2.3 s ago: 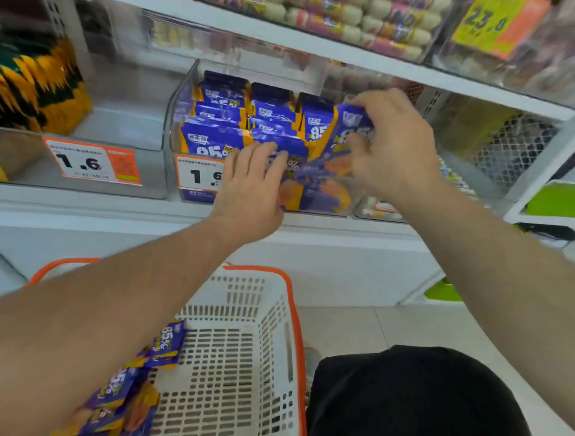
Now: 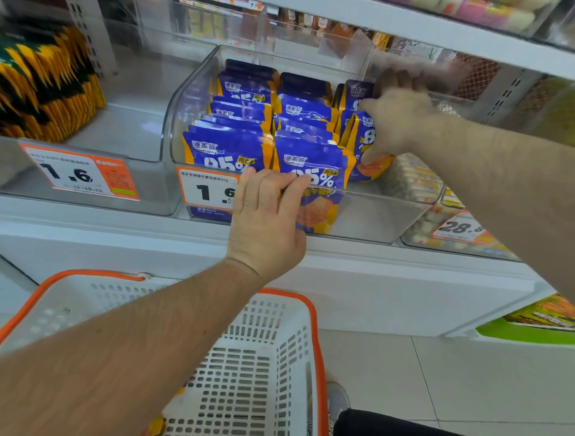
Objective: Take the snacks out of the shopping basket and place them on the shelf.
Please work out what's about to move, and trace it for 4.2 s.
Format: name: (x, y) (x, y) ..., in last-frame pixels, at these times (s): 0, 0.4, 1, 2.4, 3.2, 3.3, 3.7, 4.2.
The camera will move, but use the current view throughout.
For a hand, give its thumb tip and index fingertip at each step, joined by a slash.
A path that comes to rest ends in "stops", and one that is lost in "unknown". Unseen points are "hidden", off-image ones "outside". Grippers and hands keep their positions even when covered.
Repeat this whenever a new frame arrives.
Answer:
purple and yellow snack packet: hidden hidden hidden (178, 360) (229, 390) (239, 381) (270, 313) (411, 129)
left hand: (295, 216)/(299, 175) (294, 217)/(299, 174) (291, 217)/(298, 173) (102, 363)/(107, 338) (157, 378)/(158, 351) (177, 373)/(172, 344) (240, 328)/(252, 320) (292, 237)/(302, 183)
right hand: (361, 166)/(359, 114) (361, 165)/(364, 103) (362, 156)/(354, 89) (174, 354)/(173, 362) (234, 370)/(225, 368) (247, 366)/(233, 356) (270, 301)/(266, 291) (471, 122)/(477, 108)

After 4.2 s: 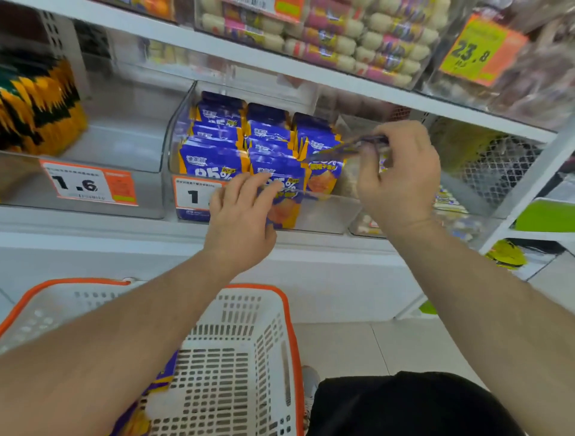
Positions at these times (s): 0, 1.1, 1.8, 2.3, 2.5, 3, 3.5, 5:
purple and yellow snack packet: (346, 147) (318, 196) (319, 202) (320, 206) stops
purple and yellow snack packet: hidden hidden (150, 359) (158, 355) (174, 355) (235, 304) (330, 158) hidden
purple and yellow snack packet: hidden hidden (93, 351) (88, 353) (81, 351) (87, 365) hidden (86, 350)
left hand: (266, 230)/(272, 187) (255, 237)/(261, 187) (93, 369)/(105, 340) (93, 374)/(107, 344) (114, 360)/(123, 337) (223, 299)/(232, 290) (274, 226)/(272, 172) (119, 367)/(120, 329)
right hand: (373, 143)/(377, 135) (314, 149)/(313, 149) (155, 375)/(161, 373) (167, 364)/(170, 365) (192, 347)/(189, 342) (258, 278)/(250, 281) (366, 146)/(362, 134) (166, 344)/(162, 350)

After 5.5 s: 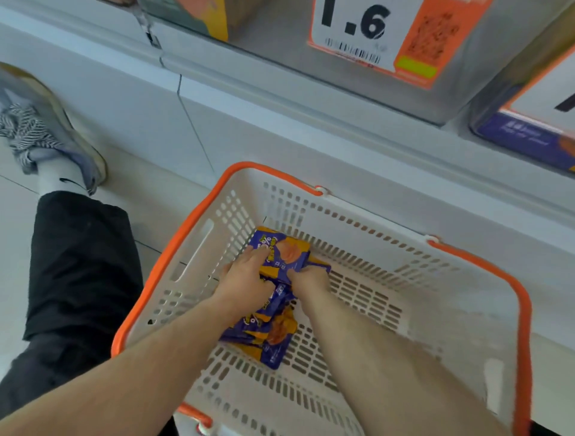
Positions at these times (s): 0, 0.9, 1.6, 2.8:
purple and yellow snack packet: (280, 253) (485, 321) hidden hidden
left hand: (265, 282)/(268, 246) (397, 255)/(388, 237) outside outside
right hand: (288, 270)/(292, 281) (442, 305)/(452, 297) outside outside

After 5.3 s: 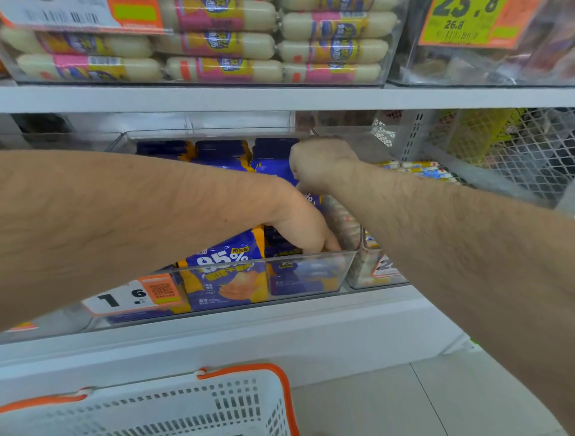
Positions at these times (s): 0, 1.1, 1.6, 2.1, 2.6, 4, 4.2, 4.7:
purple and yellow snack packet: (302, 272) (302, 272) (302, 272) (297, 264) (295, 230) (294, 257) stops
purple and yellow snack packet: hidden (289, 218) (283, 203) (296, 191) (293, 176) (284, 184) stops

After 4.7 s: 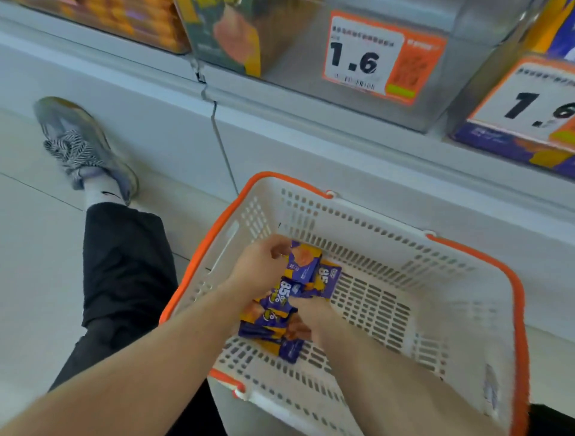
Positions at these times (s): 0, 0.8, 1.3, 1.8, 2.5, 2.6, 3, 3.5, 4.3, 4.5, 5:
purple and yellow snack packet: (274, 301) (364, 267) outside outside outside stops
purple and yellow snack packet: (299, 262) (299, 262) (299, 262) (299, 262) (299, 262) (299, 262) (291, 256) (341, 258) (429, 250) (547, 242) outside
purple and yellow snack packet: hidden hidden hidden hidden hidden hidden hidden (332, 283) (383, 336) stops
left hand: (277, 257)/(291, 245) (350, 271)/(343, 264) outside outside (321, 252)/(320, 216) (298, 252)/(293, 222) (265, 257)/(268, 236) (326, 262)/(311, 254) (462, 238)/(479, 201) outside outside
right hand: (286, 299)/(292, 306) (382, 294)/(378, 288) outside outside (379, 244)/(377, 252) (352, 260)/(348, 268) (296, 269)/(297, 273) (356, 280)/(348, 273) (529, 259)/(531, 213) outside outside

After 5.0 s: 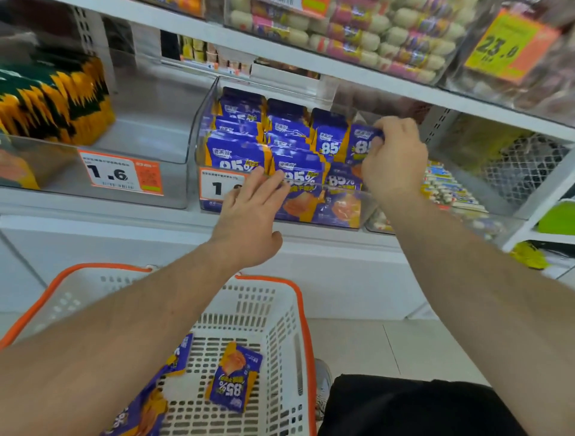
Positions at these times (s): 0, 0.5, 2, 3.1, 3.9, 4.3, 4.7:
purple and yellow snack packet: (363, 148) (342, 194) (342, 194) hidden hidden hidden hidden
purple and yellow snack packet: (234, 377) (234, 377) (211, 323) (346, 183) hidden hidden (345, 183)
purple and yellow snack packet: (151, 414) (151, 414) (151, 414) (151, 414) (151, 414) (158, 403) (207, 323)
left hand: (281, 229)/(287, 177) (216, 306)/(219, 273) (191, 332)/(169, 354) (281, 235)/(282, 220) (124, 339)/(123, 331) (119, 346)/(119, 338) (193, 327)/(176, 336)
right hand: (383, 139)/(379, 127) (244, 277)/(243, 277) (222, 335)/(221, 336) (365, 163)/(365, 154) (176, 368)/(173, 374) (166, 401)/(161, 407) (229, 316)/(226, 318)

